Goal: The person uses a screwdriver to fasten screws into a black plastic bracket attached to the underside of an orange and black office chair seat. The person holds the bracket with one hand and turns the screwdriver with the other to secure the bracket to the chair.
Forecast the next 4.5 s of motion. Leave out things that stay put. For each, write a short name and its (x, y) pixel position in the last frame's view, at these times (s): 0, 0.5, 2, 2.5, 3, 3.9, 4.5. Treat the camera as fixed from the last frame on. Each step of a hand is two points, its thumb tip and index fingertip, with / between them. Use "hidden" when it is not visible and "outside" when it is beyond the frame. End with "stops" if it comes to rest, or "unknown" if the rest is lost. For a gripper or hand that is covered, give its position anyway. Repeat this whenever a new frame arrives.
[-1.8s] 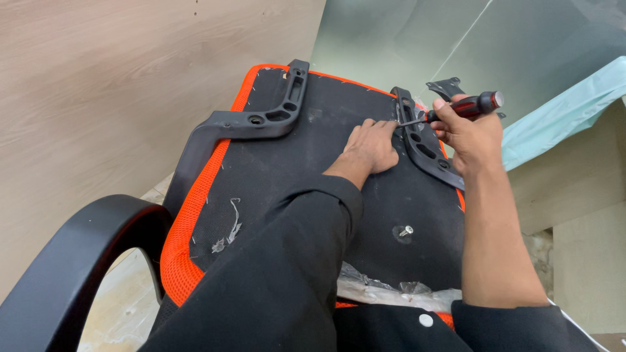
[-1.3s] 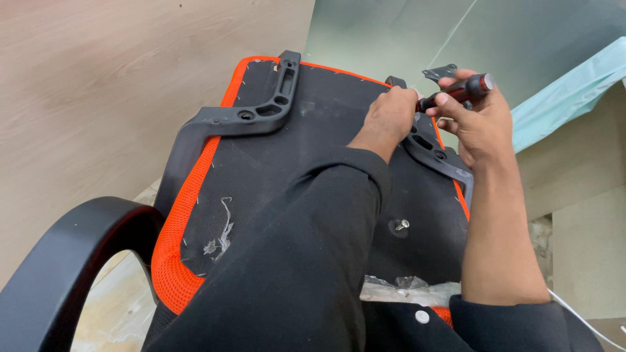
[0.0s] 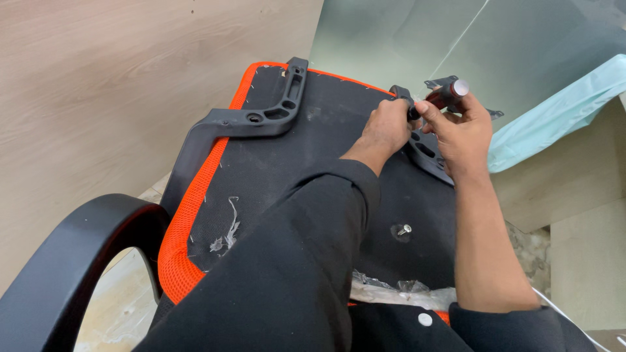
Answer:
right hand: (420, 105)/(433, 90) (435, 114)/(449, 90) (425, 99)/(448, 99) (427, 106)/(440, 81) (432, 99)/(447, 88) (428, 102)/(440, 84) (436, 96)/(450, 84)

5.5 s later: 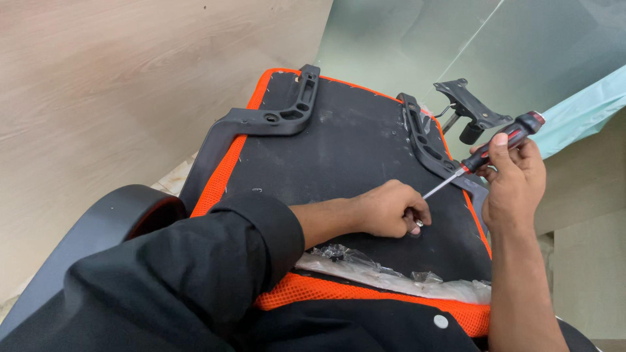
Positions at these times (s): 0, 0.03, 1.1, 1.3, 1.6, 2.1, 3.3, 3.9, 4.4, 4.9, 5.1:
red and black screwdriver: (481, 157) (480, 158) (473, 130) (471, 130) (468, 134) (470, 130) (474, 134) (472, 131) (479, 137) (469, 131) (465, 131)
silver screw: (419, 224) (420, 223) (419, 188) (420, 194) hidden hidden hidden (413, 202) stops
left hand: (414, 231)/(425, 225) (414, 230)/(424, 223) (419, 198)/(419, 176) (418, 206)/(420, 186) (419, 205)/(424, 188) (417, 206)/(425, 185) (420, 204)/(419, 193) (426, 200)/(426, 185) (425, 194)/(434, 184) stops
right hand: (499, 136)/(497, 140) (500, 135)/(497, 141) (475, 122)/(476, 118) (472, 126)/(470, 119) (471, 128)/(469, 114) (471, 127)/(479, 105) (473, 134)/(479, 112) (466, 136)/(469, 120) (475, 145)/(474, 118) (469, 142)/(465, 121) (454, 147)/(463, 124)

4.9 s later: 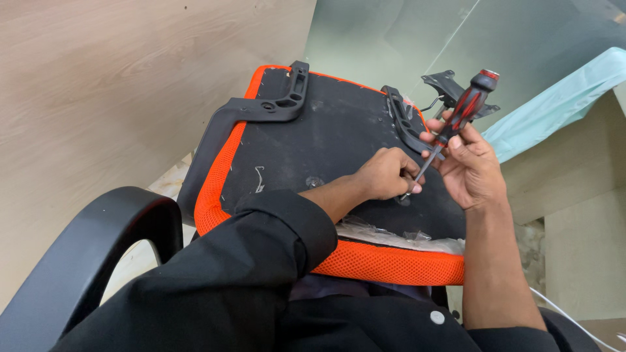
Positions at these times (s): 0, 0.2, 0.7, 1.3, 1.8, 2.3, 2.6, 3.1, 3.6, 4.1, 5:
red and black screwdriver: (453, 128) (450, 129) (460, 131) (473, 141) (464, 133) (461, 135) (460, 134) (468, 137) (461, 132) (454, 129) (455, 132)
right hand: (454, 139)/(449, 119) (440, 145)/(448, 122) (460, 143)/(455, 123) (470, 143)/(465, 118) (458, 133)/(454, 124) (445, 129)/(451, 123) (454, 141)/(458, 122) (460, 142)/(464, 126) (465, 137)/(462, 121) (454, 140)/(450, 127) (436, 147)/(446, 128)

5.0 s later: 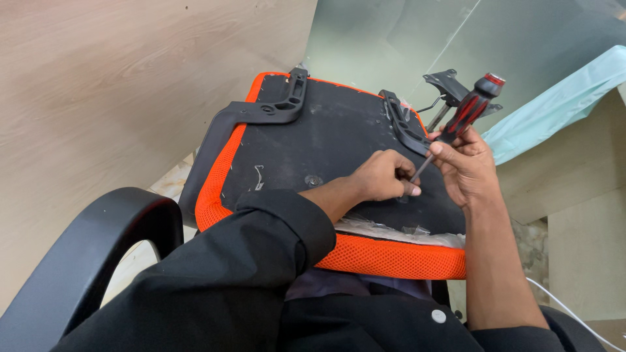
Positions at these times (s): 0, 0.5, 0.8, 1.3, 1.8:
left hand: (413, 192)/(414, 183) (410, 191)/(418, 182) (413, 192)/(417, 183) (418, 186)/(419, 177) (422, 184)/(422, 171)
right hand: (434, 145)/(444, 126) (449, 138)/(455, 122) (452, 138)/(450, 124) (455, 138)/(449, 124) (446, 142)/(451, 127)

